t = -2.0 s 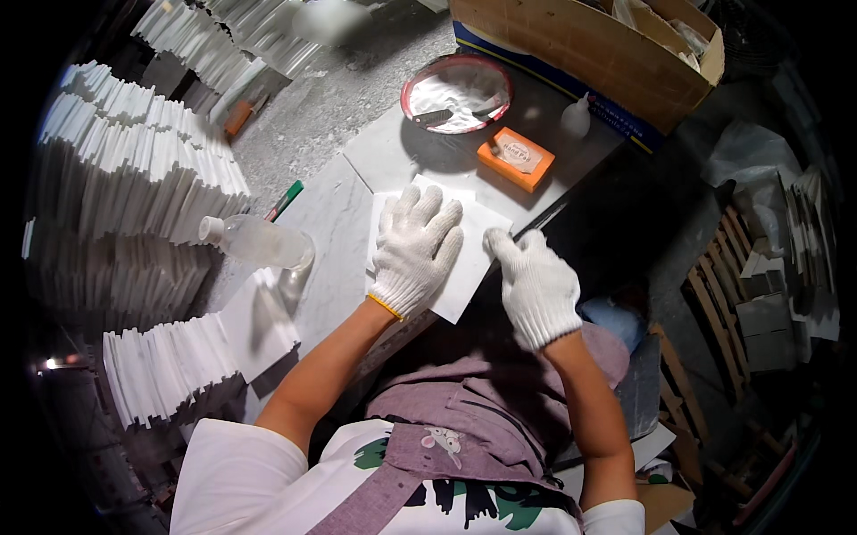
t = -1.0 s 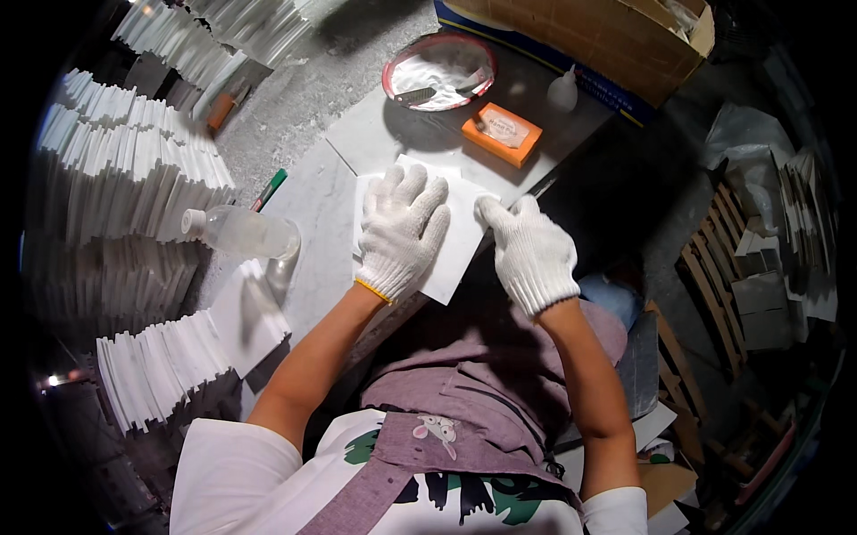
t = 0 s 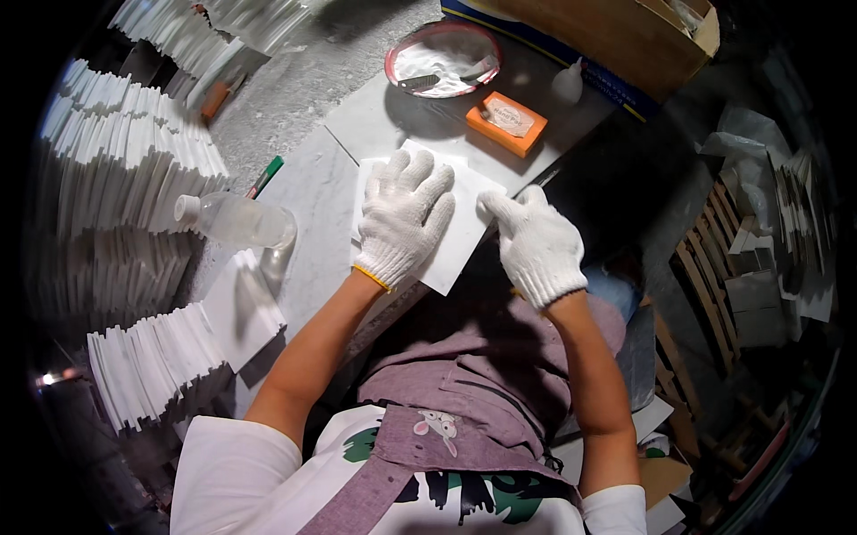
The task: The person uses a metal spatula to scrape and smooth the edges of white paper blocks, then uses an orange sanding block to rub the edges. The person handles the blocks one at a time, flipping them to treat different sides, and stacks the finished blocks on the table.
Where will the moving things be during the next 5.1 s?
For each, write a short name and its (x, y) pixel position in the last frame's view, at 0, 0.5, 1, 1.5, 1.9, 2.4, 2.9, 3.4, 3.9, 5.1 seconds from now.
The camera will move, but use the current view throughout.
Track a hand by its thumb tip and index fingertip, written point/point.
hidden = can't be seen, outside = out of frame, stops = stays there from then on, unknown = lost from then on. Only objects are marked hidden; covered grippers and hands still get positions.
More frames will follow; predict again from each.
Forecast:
white knit glove with yellow cuff: (486, 218) (516, 318) (330, 170) (308, 145) stops
flat metal spatula blade: (477, 78) (477, 78) (477, 78) (477, 78) (553, 86) (653, 113) (687, 201) (685, 211) (641, 217) (516, 114)
small translucent squeeze bottle: (568, 84) (568, 84) (568, 84) (568, 84) (568, 84) (568, 84) (568, 84) (580, 98) (565, 187) (379, 214)
left hand: (448, 201)/(447, 175) (437, 197)/(438, 176) (308, 296)/(285, 278) (417, 276)/(408, 251) (433, 276)/(431, 255) (506, 170)/(512, 132) (545, 108)/(544, 76) (569, 128)/(575, 104) (562, 216)/(564, 176) (413, 227)/(403, 208)
right hand: (509, 225)/(490, 212) (537, 301)/(532, 258) (343, 104)/(354, 55) (479, 99)/(488, 92) (488, 76)/(485, 65) (650, 146)/(644, 128) (682, 231)/(667, 207) (676, 221)/(666, 213) (632, 232)/(622, 223) (528, 140)/(531, 119)

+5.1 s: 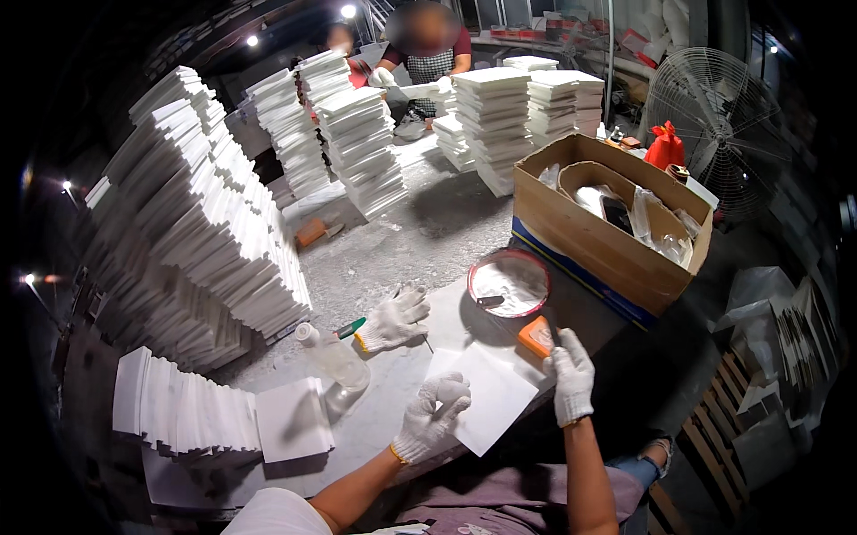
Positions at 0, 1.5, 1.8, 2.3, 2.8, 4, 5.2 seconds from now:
flat metal spatula blade: (552, 330) (521, 306) (529, 324) (555, 409) (551, 408) (588, 435) (535, 398)
small translucent squeeze bottle: (450, 391) (441, 394) (441, 392) (442, 392) (442, 391) (471, 383) (488, 384)
left hand: (466, 403)/(462, 390) (451, 406)/(446, 391) (453, 403)/(445, 383) (451, 401)/(440, 379) (451, 399)/(439, 377) (480, 395)/(469, 371) (501, 396)/(488, 371)
right hand: (557, 351)/(562, 333) (540, 311)/(536, 305) (557, 333)/(553, 324) (572, 423)/(577, 410) (567, 422)/(571, 410) (576, 452)/(565, 448) (542, 423)/(544, 401)

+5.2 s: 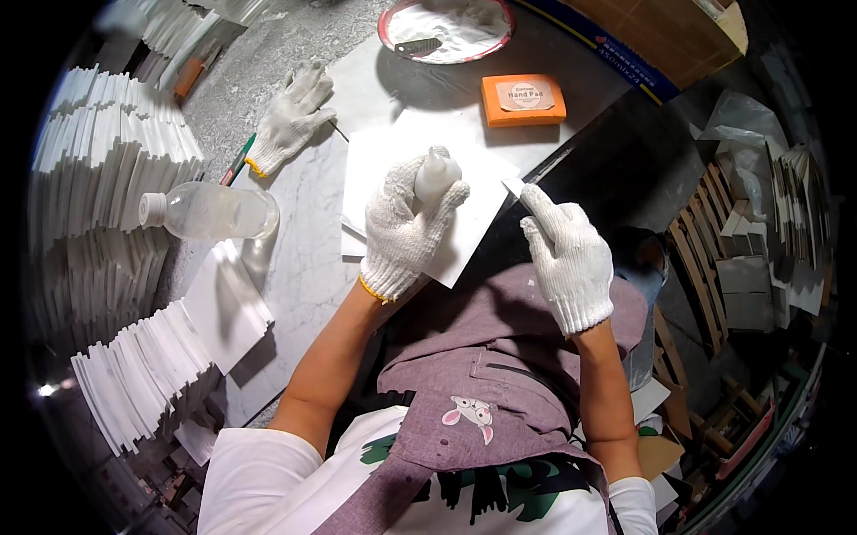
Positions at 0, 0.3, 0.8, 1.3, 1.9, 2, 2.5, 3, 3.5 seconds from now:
flat metal spatula blade: (516, 187) (517, 190) (517, 198) (518, 202) (562, 209) (563, 213) (558, 208) stops
small translucent squeeze bottle: (435, 175) (436, 175) (434, 175) (432, 173) (447, 170) stops
left hand: (463, 189)/(436, 153) (462, 190)/(437, 152) (460, 189)/(437, 153) (455, 187)/(436, 150) (432, 178)/(449, 145) (429, 178)/(448, 146) stops
right hand: (531, 226)/(530, 192) (533, 228)/(529, 193) (535, 234)/(533, 201) (533, 241)/(528, 205) (561, 233)/(571, 214) (560, 233)/(567, 215) (556, 232)/(563, 215) stops

